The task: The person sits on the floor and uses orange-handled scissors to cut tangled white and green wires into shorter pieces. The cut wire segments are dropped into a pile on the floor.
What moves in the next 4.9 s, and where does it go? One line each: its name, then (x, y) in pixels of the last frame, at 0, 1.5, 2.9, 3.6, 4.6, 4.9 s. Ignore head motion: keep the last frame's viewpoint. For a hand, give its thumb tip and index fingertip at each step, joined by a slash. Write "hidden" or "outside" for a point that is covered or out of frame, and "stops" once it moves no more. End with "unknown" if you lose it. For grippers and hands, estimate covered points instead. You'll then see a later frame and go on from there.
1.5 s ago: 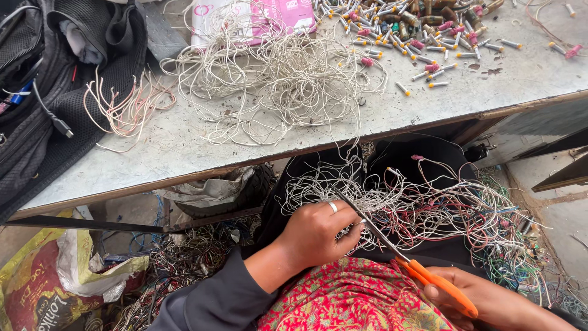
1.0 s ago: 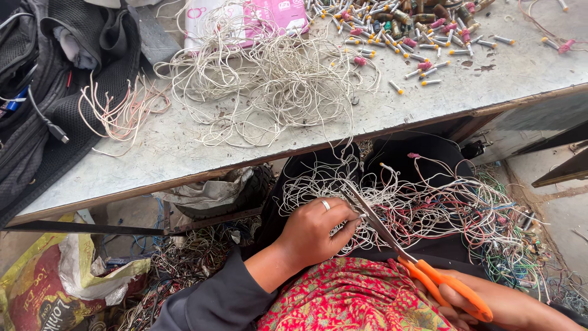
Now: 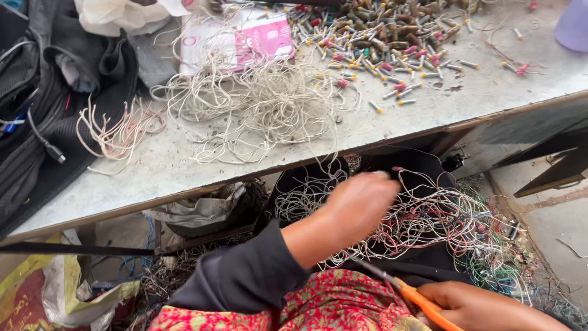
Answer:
orange-handled scissors: (397, 283) (402, 270) (432, 246) (437, 243) (450, 207) (446, 200)
tangled bundle of white, red and green wires: (409, 219) (387, 220) (382, 219) (383, 215) (393, 218) (399, 216)
left hand: (382, 201)/(390, 198) (341, 238)/(344, 230) (312, 203)/(317, 183) (364, 254)/(374, 223) (347, 198)/(347, 191) (351, 220)/(355, 200)
right hand: (418, 313)/(415, 316) (433, 305)/(408, 281) (438, 284)/(437, 271) (449, 284)/(453, 271) (457, 244)/(448, 229) (450, 239)/(444, 220)

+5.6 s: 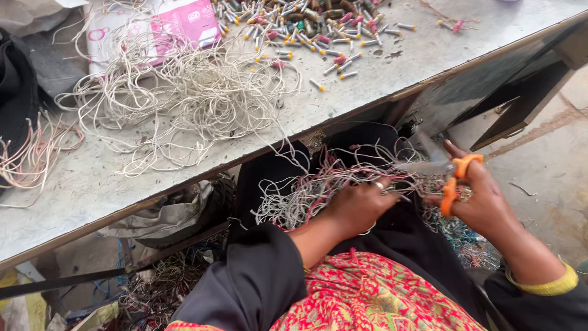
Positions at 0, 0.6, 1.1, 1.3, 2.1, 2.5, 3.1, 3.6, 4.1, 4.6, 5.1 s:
orange-handled scissors: (447, 168) (447, 166) (368, 162) (392, 156) (428, 182) (370, 161) (354, 255) (341, 239) (340, 242) (368, 226) (410, 192)
tangled bundle of white, red and green wires: (367, 188) (365, 189) (339, 209) (331, 210) (327, 207) (327, 207) (316, 206) (314, 199) (320, 196) (312, 202) (326, 195)
left hand: (383, 203)/(396, 194) (344, 188)/(346, 184) (279, 223)/(284, 214) (251, 217)/(255, 209) (245, 222)/(249, 213) (255, 217)/(257, 210) (234, 211)/(230, 209) (277, 232)/(272, 227) (289, 242)/(284, 234) (263, 194)/(265, 182) (289, 236)/(283, 189)
right hand: (432, 199)/(454, 171) (433, 193)/(437, 172) (386, 182)/(393, 170) (386, 198)/(389, 165) (393, 190)/(409, 182) (381, 186)/(375, 164) (361, 295)/(343, 266) (371, 279)/(351, 252) (365, 285)/(346, 260) (381, 278)/(393, 272) (420, 255)/(397, 243)

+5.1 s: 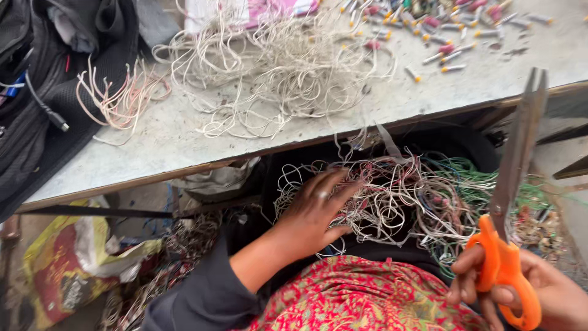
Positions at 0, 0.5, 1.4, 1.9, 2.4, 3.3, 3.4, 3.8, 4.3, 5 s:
orange-handled scissors: (499, 216) (451, 210) (460, 206) (456, 207) (443, 207) (436, 214) (436, 214) (422, 221) (429, 230) (465, 204)
tangled bundle of white, red and green wires: (404, 198) (395, 201) (401, 212) (406, 208) (399, 207) (401, 211) (401, 210) (400, 211) (405, 212) (405, 209)
left hand: (350, 229)/(358, 180) (294, 214)/(309, 202) (355, 253)/(333, 254) (366, 201)/(371, 192) (367, 214)/(368, 201) (346, 196)/(354, 188) (344, 194)/(352, 187) (345, 190)/(353, 186) (356, 202)/(354, 191) (326, 177)/(339, 169)
right hand: (496, 289)/(464, 266) (457, 262)/(444, 249) (461, 259)/(446, 246) (453, 258)/(441, 247) (442, 261)/(430, 246) (435, 262)/(422, 247) (436, 263)/(423, 246) (433, 271)/(419, 249) (447, 277)/(440, 251) (462, 256)/(453, 234)

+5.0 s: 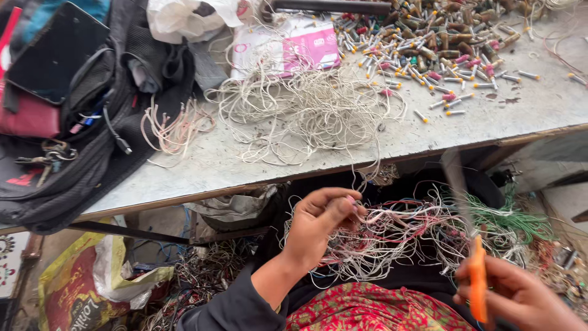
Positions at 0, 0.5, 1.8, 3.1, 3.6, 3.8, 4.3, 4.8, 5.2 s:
orange-handled scissors: (474, 237) (449, 262) (437, 270) (434, 263) (447, 256) (453, 260) (448, 271) (457, 263) (433, 300)
tangled bundle of white, red and green wires: (413, 232) (412, 234) (408, 237) (414, 237) (416, 241) (418, 243) (418, 245) (416, 245) (418, 250)
left hand: (342, 202)/(354, 196) (375, 233)/(386, 224) (389, 261)/(400, 250) (402, 266)/(404, 248) (383, 234)/(384, 226) (369, 224)/(371, 218) (376, 234)/(374, 223) (360, 212)/(364, 205) (354, 208)/(356, 197)
right hand: (475, 289)/(464, 268) (455, 312)/(478, 271) (440, 309)/(462, 287) (430, 299)/(467, 295) (452, 315)/(454, 299) (458, 328)/(447, 290) outside/(448, 281) (461, 304)/(494, 239) (486, 330)/(439, 329)

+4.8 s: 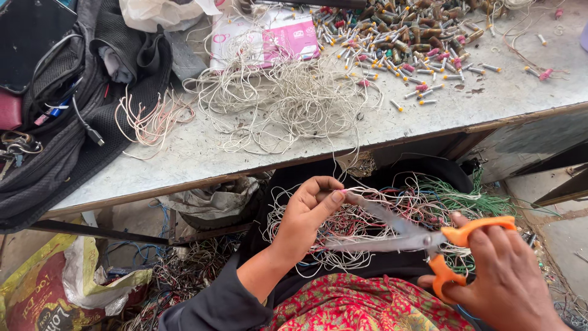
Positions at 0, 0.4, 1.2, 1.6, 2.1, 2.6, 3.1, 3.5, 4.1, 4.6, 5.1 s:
orange-handled scissors: (429, 241) (408, 277) (408, 270) (407, 265) (404, 262) (410, 260) (491, 217) (463, 220) (445, 207) stops
tangled bundle of white, red and green wires: (390, 222) (393, 228) (395, 227) (394, 228) (386, 223) (388, 220) (412, 213) (397, 220) (383, 224) stops
left hand: (337, 194)/(342, 188) (332, 191)/(334, 181) (375, 239)/(378, 228) (376, 239)/(379, 228) (376, 242)/(380, 230) (376, 239)/(377, 232) (428, 188)/(435, 154) (375, 204)/(383, 194) (339, 209)/(346, 198) (373, 223)/(380, 208) (346, 213)/(347, 202)
right hand: (434, 279)/(461, 216) (456, 300)/(415, 304) (471, 312)/(412, 284) (457, 318)/(400, 290) (437, 318)/(404, 292) (423, 314)/(431, 307) (476, 269)/(479, 273) (456, 265)/(457, 267) (436, 248)/(429, 231) (431, 247)/(424, 230) (432, 242)/(422, 228)

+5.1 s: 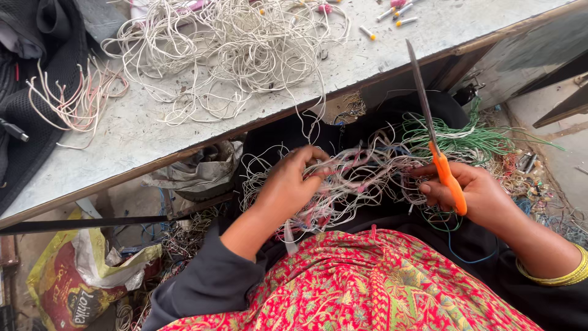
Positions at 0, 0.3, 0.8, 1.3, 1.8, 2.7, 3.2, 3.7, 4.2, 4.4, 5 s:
orange-handled scissors: (435, 149) (434, 149) (429, 150) (408, 180) (408, 184) (405, 191) (405, 197) (404, 186) (409, 183) (425, 179) (417, 224)
tangled bundle of white, red and green wires: (369, 177) (369, 175) (370, 173) (357, 173) (360, 171) (364, 170) (364, 169) (365, 172) (365, 173) (367, 175) (363, 187)
left hand: (327, 173)/(327, 160) (362, 204)/(385, 186) (371, 172)/(375, 162) (337, 160)/(342, 146) (357, 180)/(362, 173) (359, 193)/(365, 179) (366, 200)/(372, 193) (366, 193)/(367, 178) (348, 185)/(344, 176) (336, 168)/(333, 161) (314, 150)/(316, 139)
right hand: (426, 189)/(415, 174) (424, 187)/(414, 172) (421, 194)/(414, 174) (417, 228)/(440, 186) (414, 232)/(437, 181) (406, 235)/(433, 206) (413, 235)/(433, 203) (404, 228)/(434, 206) (413, 239)/(428, 203) (422, 241)/(433, 180) (481, 264)/(436, 278)

